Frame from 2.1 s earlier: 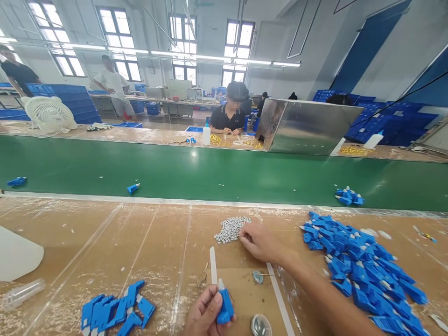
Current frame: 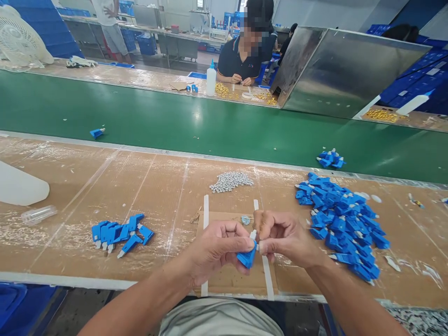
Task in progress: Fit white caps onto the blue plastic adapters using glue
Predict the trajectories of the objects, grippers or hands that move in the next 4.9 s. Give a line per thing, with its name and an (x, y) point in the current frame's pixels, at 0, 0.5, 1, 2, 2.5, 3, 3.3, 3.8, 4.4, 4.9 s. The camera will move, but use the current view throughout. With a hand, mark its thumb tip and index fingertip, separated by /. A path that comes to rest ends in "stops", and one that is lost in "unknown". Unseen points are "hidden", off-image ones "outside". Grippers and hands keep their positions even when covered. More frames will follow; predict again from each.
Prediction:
blue plastic adapter: (248, 254) (206, 162) (202, 156) (194, 145) stops
blue plastic adapter: hidden hidden hidden (313, 190) (257, 230) (224, 225) (223, 227) (244, 250) stops
thin wooden glue stick: hidden hidden hidden hidden hidden hidden hidden (264, 239) (256, 241) (253, 242)
left hand: (255, 241)/(248, 247) (218, 151)/(215, 152) (235, 142)/(229, 140) (275, 230)/(272, 229) (262, 224)/(264, 220) (227, 219)/(226, 217) (223, 220)/(227, 218) (243, 240)/(253, 240) stops
right hand: (256, 247)/(266, 244) (276, 230)/(280, 236) (320, 220)/(319, 227) (307, 192)/(311, 188) (265, 233)/(261, 228) (243, 243)/(242, 248) (250, 248)/(246, 257) (278, 234)/(274, 233) (266, 238)/(263, 239) (261, 243)/(258, 244)

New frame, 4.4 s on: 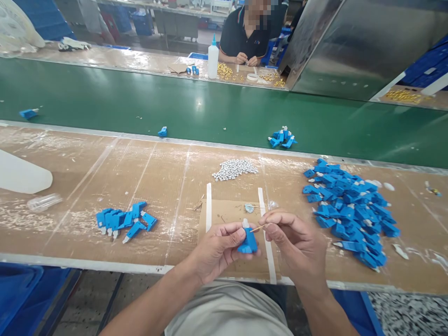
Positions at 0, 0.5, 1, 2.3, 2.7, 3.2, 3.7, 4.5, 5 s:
blue plastic adapter: (248, 240) (245, 239) (209, 214) (196, 208) (196, 204) (192, 206) (188, 205) (214, 213) (213, 211)
thin wooden glue stick: (259, 228) (256, 229) (247, 233) hidden hidden hidden hidden hidden hidden
left hand: (248, 229)/(259, 231) (247, 230)/(258, 229) (212, 213)/(219, 207) (205, 212)/(213, 209) (206, 207)/(214, 204) (205, 208)/(214, 206) (204, 206)/(213, 203) (227, 213)/(231, 212) (226, 216)/(228, 211)
right hand: (269, 225)/(266, 226) (264, 231)/(261, 231) (256, 230)/(252, 228) (227, 182)/(227, 183) (234, 187)/(234, 190) (232, 186)/(231, 188) (229, 187)/(231, 188) (238, 211)/(253, 214) (236, 213)/(247, 220)

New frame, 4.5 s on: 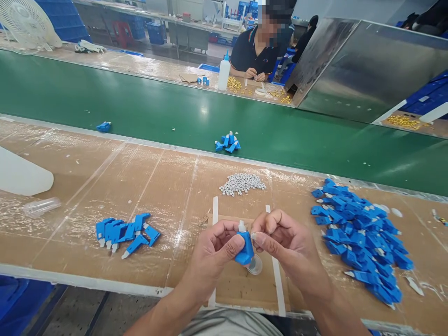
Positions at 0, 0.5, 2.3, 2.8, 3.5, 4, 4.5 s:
blue plastic adapter: (244, 247) (242, 242) hidden hidden (113, 116) stops
blue plastic adapter: hidden hidden hidden hidden hidden (431, 282) (394, 282)
bunch of blue plastic adapters: (227, 143) (227, 143) (191, 126) (186, 126) (373, 179) (403, 202) hidden
left hand: (244, 237)/(247, 235) (242, 239)/(243, 233) (203, 137)/(192, 121) (198, 140)/(192, 134) (346, 188)/(342, 174) (372, 219)/(388, 197) (374, 197)/(364, 189)
right hand: (257, 236)/(272, 240) (253, 237)/(265, 246) unknown

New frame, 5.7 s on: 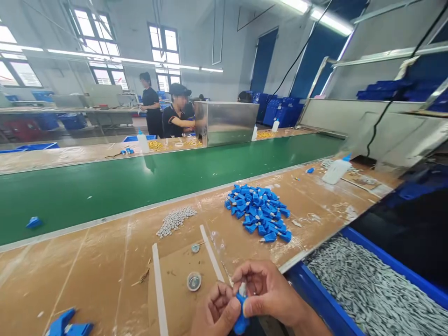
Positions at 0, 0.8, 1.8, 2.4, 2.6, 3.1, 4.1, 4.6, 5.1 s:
blue plastic adapter: (241, 311) (158, 312) (162, 299) (167, 293) (174, 287) (180, 290) (164, 286) (159, 289) (158, 289)
left hand: (233, 298)/(232, 306) (157, 307)/(160, 297) (161, 298)/(165, 287) (166, 295)/(170, 284) (177, 286)/(182, 281) (184, 286)/(192, 281) (168, 286)/(174, 281) (164, 288)/(170, 284) (163, 288)/(169, 283)
right hand: (241, 321)/(232, 283) (190, 280)/(189, 277) (192, 280)/(187, 283) (197, 276)/(198, 283) (203, 262)/(203, 267) (198, 267)/(195, 269) (199, 274)/(198, 276) (184, 231)/(182, 234) (183, 231)/(182, 234)

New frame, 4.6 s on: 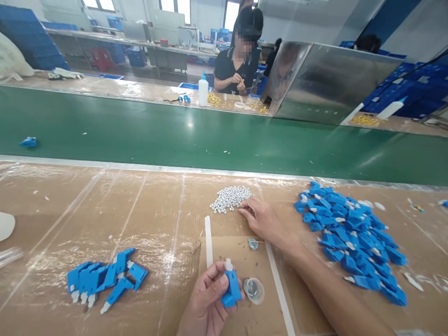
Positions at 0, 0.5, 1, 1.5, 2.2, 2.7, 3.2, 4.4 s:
blue plastic adapter: (232, 287) (230, 285) (254, 304) (268, 325) (266, 317) (286, 301) (237, 145) (219, 157)
small white cap: hidden hidden (262, 278) (270, 289) hidden hidden hidden hidden
left hand: (228, 276)/(230, 269) (226, 275)/(230, 268) (246, 284)/(247, 270) (264, 303)/(259, 285) (265, 303)/(262, 289) (286, 292)/(275, 284) (223, 151)/(220, 151) (256, 241)/(252, 232)
right hand: (243, 208)/(241, 211) (241, 207)/(241, 211) (267, 277)/(263, 279) (275, 292)/(270, 296) (274, 297)/(280, 297) (284, 285)/(287, 286) (347, 275)/(340, 287) (271, 286)/(263, 280)

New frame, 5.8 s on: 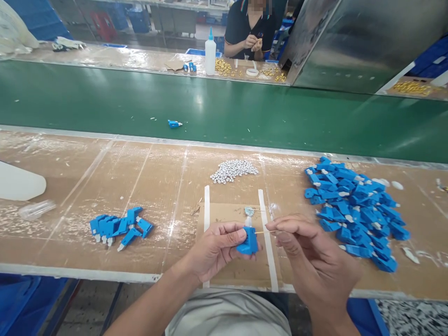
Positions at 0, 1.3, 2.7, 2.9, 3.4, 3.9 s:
blue plastic adapter: (248, 240) (216, 223) (234, 217) (245, 225) (246, 228) (241, 229)
thin wooden glue stick: (262, 232) (246, 244) hidden hidden hidden hidden
left hand: (247, 231)/(258, 241) (213, 218)/(220, 222) (234, 217)/(234, 211) (245, 215)/(252, 216) (246, 220)/(252, 221) (241, 220)/(244, 228)
right hand: (281, 231)/(276, 230) (255, 243)/(249, 240) (266, 189)/(257, 190) (272, 216)/(265, 217) (267, 224)/(261, 220) (269, 217)/(262, 220)

